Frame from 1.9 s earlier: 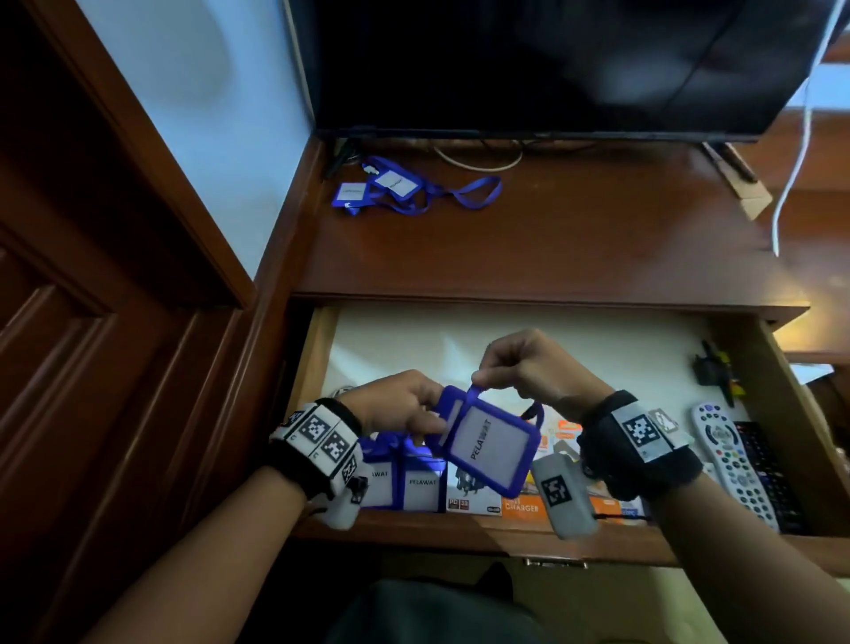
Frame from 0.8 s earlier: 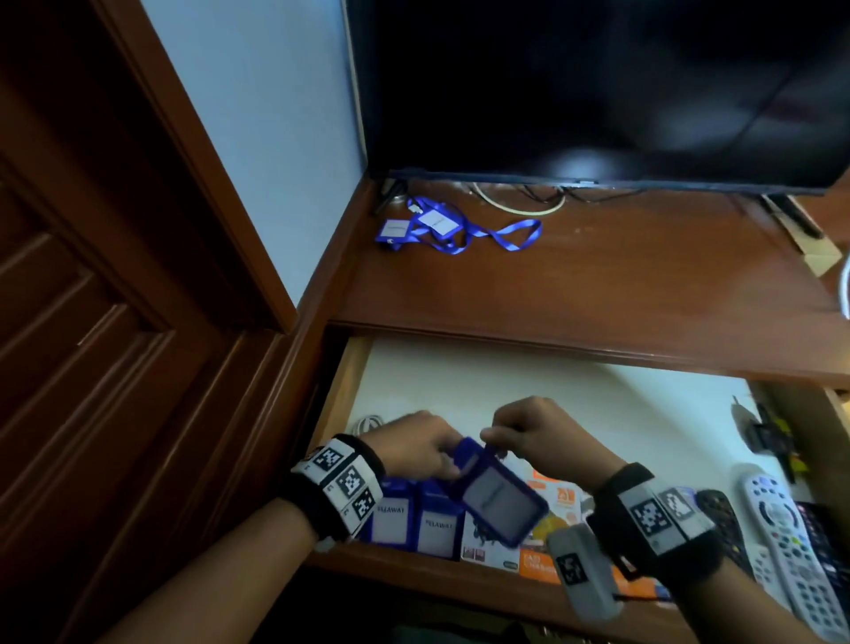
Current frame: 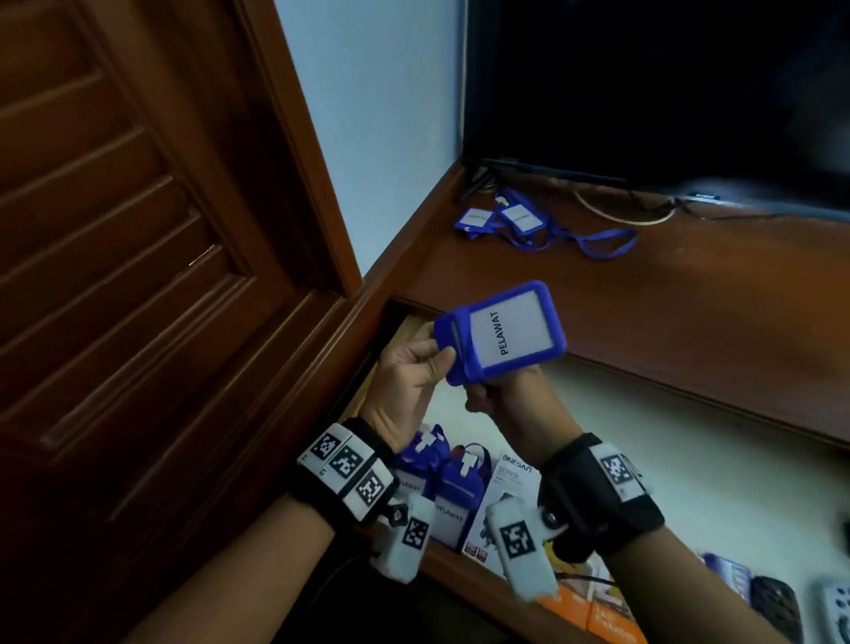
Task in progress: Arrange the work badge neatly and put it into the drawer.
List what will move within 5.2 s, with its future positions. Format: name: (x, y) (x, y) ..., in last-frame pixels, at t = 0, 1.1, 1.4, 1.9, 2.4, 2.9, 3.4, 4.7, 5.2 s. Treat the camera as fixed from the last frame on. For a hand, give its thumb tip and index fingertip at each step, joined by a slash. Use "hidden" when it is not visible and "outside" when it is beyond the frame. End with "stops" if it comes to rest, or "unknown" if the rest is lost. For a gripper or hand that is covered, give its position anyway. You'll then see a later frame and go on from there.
blue badge holder with lanyard: (502, 333) (406, 470) (406, 466) (407, 473) (409, 478) (409, 488) stops
blue badge holder with lanyard: (475, 219) (475, 219) (475, 219) (475, 218) (492, 272) (565, 304) (677, 291) (677, 471) (605, 494)
left hand: (464, 340)/(473, 330) (417, 449)/(417, 435) (415, 440)/(417, 425) (423, 445)/(421, 433) (422, 454)/(423, 441) (513, 383)/(511, 328) (628, 320)/(615, 288) (675, 474)/(678, 466) (603, 491)/(650, 466)
right hand: (469, 374)/(471, 364) (480, 268)/(480, 269) (474, 261)/(480, 229) (468, 256)/(469, 233) (506, 276)/(498, 273) (598, 317)/(593, 312) (730, 296)/(735, 296) (731, 473)/(726, 467) (654, 460)/(640, 474)

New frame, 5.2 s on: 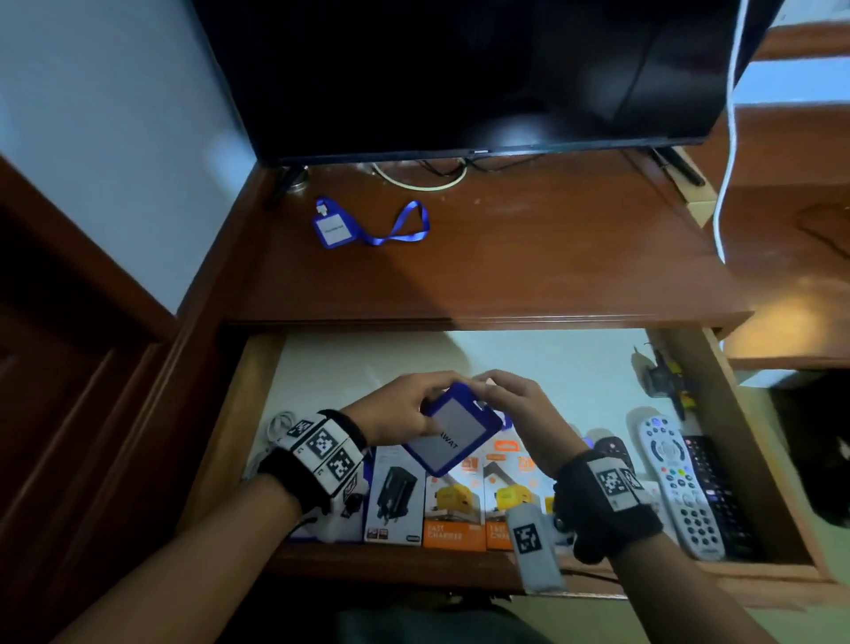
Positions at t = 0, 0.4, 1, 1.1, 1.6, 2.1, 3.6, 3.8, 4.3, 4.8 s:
blue badge holder with lanyard: (450, 429) (363, 424) (346, 382) (344, 388) (338, 443) (349, 418) (333, 455) (331, 460) (326, 400) (329, 395)
left hand: (443, 428)/(473, 391) (365, 425)/(393, 383) (354, 384)/(352, 344) (355, 391)/(349, 337) (344, 435)/(376, 395) (347, 420)/(340, 415) (338, 433)/(334, 436) (324, 441)/(331, 439) (335, 389)/(337, 390) (336, 389)/(333, 393)
right hand: (469, 384)/(469, 400) (425, 387)/(438, 415) (354, 388)/(350, 387) (362, 393)/(350, 390) (355, 443)/(354, 454) (357, 438)/(375, 433) (358, 403)/(384, 413) (367, 401)/(383, 426) (328, 450)/(347, 467) (330, 439)/(341, 463)

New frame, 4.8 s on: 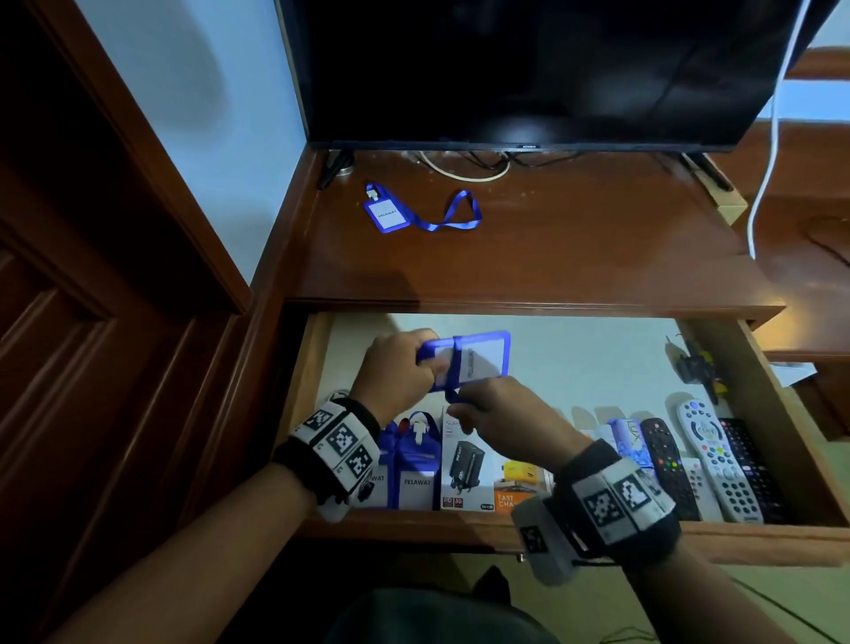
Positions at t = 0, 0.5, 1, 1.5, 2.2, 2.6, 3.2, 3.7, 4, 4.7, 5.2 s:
blue badge holder with lanyard: (465, 360) (473, 437) (487, 364) (472, 361) (370, 453) (366, 466) (370, 469) (371, 477) stops
blue badge holder with lanyard: (386, 214) (386, 214) (386, 214) (386, 214) (386, 214) (383, 210) (421, 253) (451, 281) (451, 284) (546, 377) (505, 315)
left hand: (442, 359)/(438, 363) (443, 410)/(448, 413) (449, 362)/(454, 357) (445, 354)/(453, 347) (373, 430)/(362, 426) (378, 446)/(374, 432) (386, 452)/(380, 420) (423, 377)/(406, 373) (432, 270)/(447, 296) (537, 343)/(549, 327) (475, 293)/(473, 287)
right hand: (450, 404)/(463, 426) (457, 383)/(485, 398) (473, 371)/(466, 389) (459, 385)/(453, 400) (428, 267)/(427, 272) (381, 252)/(384, 220) (420, 320)/(433, 277) (472, 305)/(473, 302) (475, 297)/(479, 300) (550, 297)/(529, 316) (509, 318)/(504, 323)

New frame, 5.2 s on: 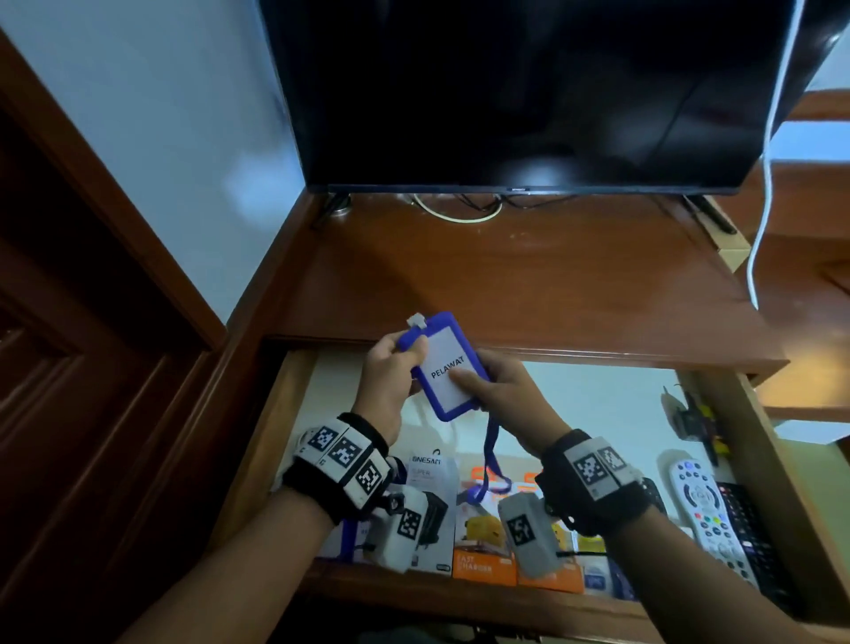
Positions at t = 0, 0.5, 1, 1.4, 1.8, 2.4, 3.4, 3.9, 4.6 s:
blue badge holder with lanyard: (448, 367) (416, 388) (403, 406) (392, 378) (407, 381) (412, 465) (405, 366) (396, 458) (406, 403)
left hand: (423, 341)/(423, 335) (390, 385)/(403, 359) (374, 414)/(373, 407) (362, 387)/(366, 375) (382, 390)/(385, 376) (382, 445)/(382, 445) (369, 373)/(380, 359) (366, 436)/(366, 436) (368, 406)/(377, 388)
right hand: (452, 370)/(448, 374) (420, 375)/(425, 390) (402, 392)/(416, 407) (410, 384)/(423, 415) (384, 422)/(383, 444) (413, 412)/(421, 428) (388, 409)/(380, 427) (372, 412)/(387, 429) (378, 411)/(375, 411)

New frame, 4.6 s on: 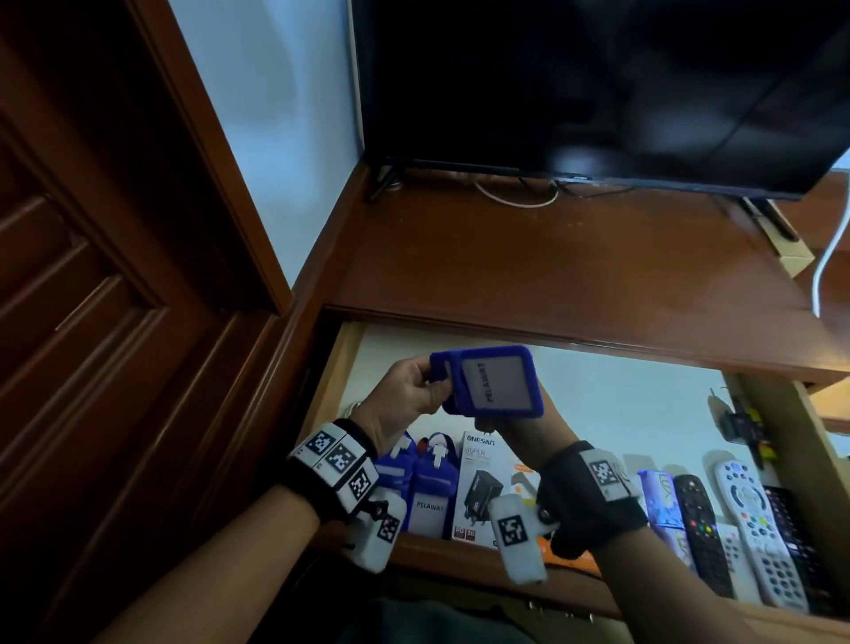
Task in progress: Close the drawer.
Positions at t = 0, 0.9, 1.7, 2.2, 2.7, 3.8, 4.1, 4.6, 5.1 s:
blue badge holder with lanyard: (489, 382) (441, 481) (441, 486) (430, 474) (430, 474) hidden hidden hidden hidden
wooden drawer: (551, 465) (551, 465) (551, 465) (552, 474) (560, 453) (560, 365) (555, 354) (551, 344) (548, 350)
left hand: (462, 382)/(469, 365) (443, 458)/(425, 459) (453, 478)/(452, 457) (468, 596)/(475, 541) (458, 589)/(467, 541) (482, 403)/(503, 335) (490, 367)/(506, 293) (488, 349)/(510, 297) (494, 351)/(513, 295)
right hand: (470, 388)/(466, 387) (558, 505)/(560, 523) (594, 559)/(591, 567) (560, 611)/(578, 557) (575, 601)/(562, 557) (577, 421)/(568, 342) (563, 385)/(550, 296) (565, 368)/(545, 298) (533, 347)/(543, 293)

